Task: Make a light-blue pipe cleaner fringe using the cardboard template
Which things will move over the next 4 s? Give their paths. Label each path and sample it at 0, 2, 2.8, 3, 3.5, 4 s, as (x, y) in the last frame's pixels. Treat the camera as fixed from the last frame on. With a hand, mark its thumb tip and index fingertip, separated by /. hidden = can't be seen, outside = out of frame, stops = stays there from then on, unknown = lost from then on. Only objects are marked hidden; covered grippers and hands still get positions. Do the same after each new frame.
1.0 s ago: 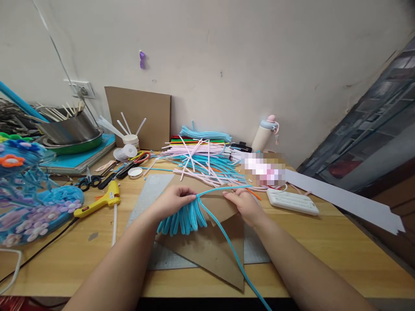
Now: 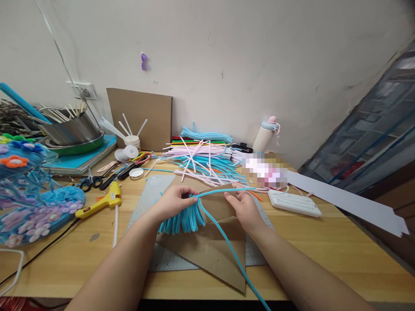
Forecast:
light-blue pipe cleaner fringe: (184, 217) (193, 227) (193, 226) (194, 227) (191, 222) (185, 221)
small cardboard template: (217, 208) hidden hidden hidden (213, 218) (213, 218)
left hand: (199, 200)/(200, 197) (206, 206)/(204, 208) (206, 206)/(204, 210) (205, 207)/(205, 211) (202, 201)/(201, 203) (202, 199)/(198, 202)
right hand: (225, 193)/(222, 190) (210, 201)/(211, 202) (207, 206)/(207, 206) (207, 207)/(207, 207) (208, 200)/(206, 202) (211, 209)/(211, 205)

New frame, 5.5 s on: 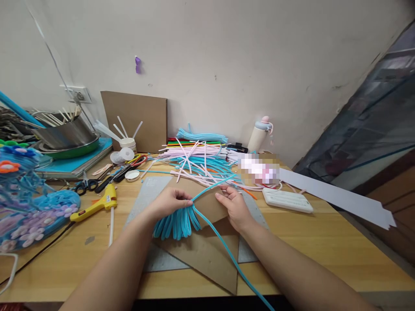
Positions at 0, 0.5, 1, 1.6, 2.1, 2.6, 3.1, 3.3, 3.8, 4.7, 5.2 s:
small cardboard template: (211, 206) (211, 218) (211, 221) (210, 217) (213, 216) (214, 217) (203, 195) (203, 193) (210, 193) (208, 196) (204, 193)
left hand: (195, 204)/(195, 203) (195, 209)/(192, 210) (194, 212)/(192, 211) (197, 206)/(195, 209) (198, 207)/(195, 209) (198, 206)/(196, 208) (190, 193)/(187, 196) (190, 191)/(187, 195) (193, 194)/(190, 195) (192, 195)/(188, 202) (189, 192)/(185, 198)
right hand: (217, 194)/(217, 189) (212, 200)/(209, 198) (212, 197)/(209, 202) (214, 196)/(211, 199) (216, 195)/(213, 198) (215, 196)/(213, 199) (205, 208)/(204, 200) (201, 210)/(198, 215) (211, 197)/(210, 200) (208, 204)/(204, 206) (205, 210)/(204, 216)

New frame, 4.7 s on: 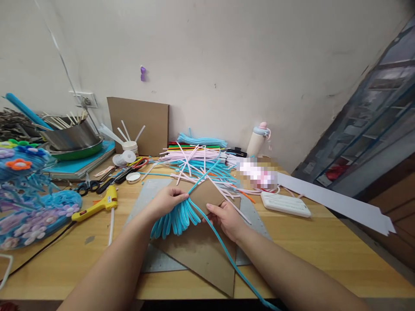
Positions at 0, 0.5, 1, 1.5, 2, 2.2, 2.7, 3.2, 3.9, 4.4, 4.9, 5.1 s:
light-blue pipe cleaner fringe: (176, 218) (175, 218) (175, 217) (174, 220) (181, 255) (179, 254) (181, 243) (181, 230) (181, 225) (176, 219) (179, 255) (177, 254)
small cardboard template: (207, 196) (202, 194) (203, 191) (205, 197) (225, 256) (223, 254) (217, 244) (213, 199) (211, 195) (209, 194) (224, 262) (223, 260)
left hand: (191, 196)/(187, 203) (188, 193)/(185, 199) (188, 190)/(185, 196) (189, 194)/(184, 201) (203, 233)/(198, 237) (203, 234)/(195, 239) (202, 219)/(190, 224) (198, 202)/(194, 209) (196, 196)/(194, 203) (188, 191)/(183, 200) (202, 232)/(195, 235) (203, 233)/(195, 237)
right hand: (207, 205)/(203, 207) (203, 210)/(203, 217) (202, 212)/(199, 219) (201, 223)/(201, 230) (197, 220)/(200, 223) (203, 227)/(209, 231) (204, 216)/(204, 215) (206, 215)/(198, 208) (209, 215)/(204, 215) (206, 223)/(204, 228) (202, 239)/(204, 245) (206, 236)/(205, 241)

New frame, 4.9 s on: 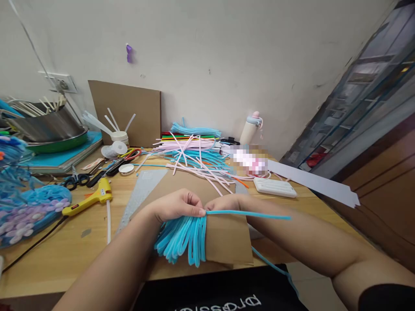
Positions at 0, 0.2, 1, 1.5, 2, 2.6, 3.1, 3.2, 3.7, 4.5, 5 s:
light-blue pipe cleaner fringe: (183, 238) (182, 237) (183, 223) (182, 208) (181, 203) (181, 211) (185, 239) (184, 239) (182, 233) (182, 206) (182, 208)
small cardboard template: (227, 238) (226, 237) (216, 225) (209, 183) (212, 179) (218, 196) (227, 238) (226, 238) (219, 233) (213, 183) (216, 188)
left hand: (205, 214)/(198, 219) (206, 215)/(197, 220) (203, 198)/(190, 205) (195, 182)/(191, 189) (192, 178)/(186, 186) (193, 186)/(188, 193) (206, 217)/(198, 221) (205, 218)/(197, 222) (204, 211)/(193, 214) (194, 181)/(190, 189) (193, 182)/(189, 190)
right hand: (203, 222)/(205, 227) (208, 219)/(207, 223) (208, 197)/(205, 198) (211, 201)/(200, 191) (212, 205)/(209, 208) (208, 225)/(206, 230) (208, 220)/(211, 227) (209, 217)/(212, 222) (212, 209)/(214, 210) (217, 206)/(206, 195) (211, 216)/(210, 222)

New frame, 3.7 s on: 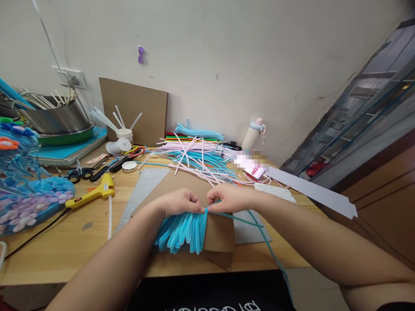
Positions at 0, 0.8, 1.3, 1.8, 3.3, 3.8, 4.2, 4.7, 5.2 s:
light-blue pipe cleaner fringe: (183, 232) (184, 205) (185, 206) (188, 240) (187, 204) (186, 210) (188, 239) (187, 242) (186, 238)
small cardboard template: (219, 233) (216, 184) (219, 189) (232, 244) (218, 184) (224, 195) (233, 243) (230, 248) (226, 243)
left hand: (206, 211)/(194, 213) (197, 181)/(193, 189) (197, 182)/(192, 190) (210, 217)/(201, 221) (197, 179)/(191, 188) (199, 187)/(193, 194) (208, 217)/(200, 221) (207, 223)/(197, 224) (208, 221)/(197, 224)
right hand: (213, 210)/(215, 211) (219, 207)/(208, 195) (212, 216)/(210, 223) (210, 218)/(218, 223) (220, 209)/(215, 207) (214, 225)/(212, 229) unknown

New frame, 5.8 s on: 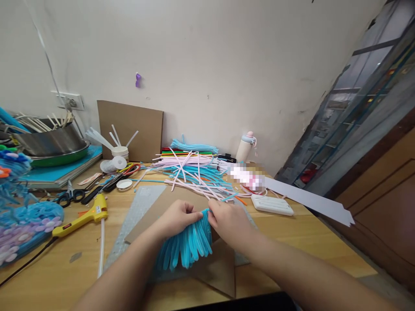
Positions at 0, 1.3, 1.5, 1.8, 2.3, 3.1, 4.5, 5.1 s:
light-blue pipe cleaner fringe: (186, 242) (192, 241) (191, 245) (189, 244) (191, 245) (185, 263) (184, 274) (183, 269)
small cardboard template: (219, 240) (211, 223) (210, 223) (209, 225) (220, 231) (232, 264) (222, 284) (221, 279)
left hand: (205, 214)/(193, 223) (204, 212)/(200, 220) (203, 212)/(199, 219) (204, 212)/(198, 220) (205, 215)/(199, 223) (206, 233)/(197, 239) (205, 255)/(199, 256) (205, 249)/(194, 250)
right hand: (212, 211)/(212, 214) (209, 206)/(212, 200) (209, 207)/(210, 197) (210, 208)/(207, 198) (211, 208)/(211, 205) (222, 233)/(218, 233) (222, 261)/(223, 258) (224, 246)/(218, 248)

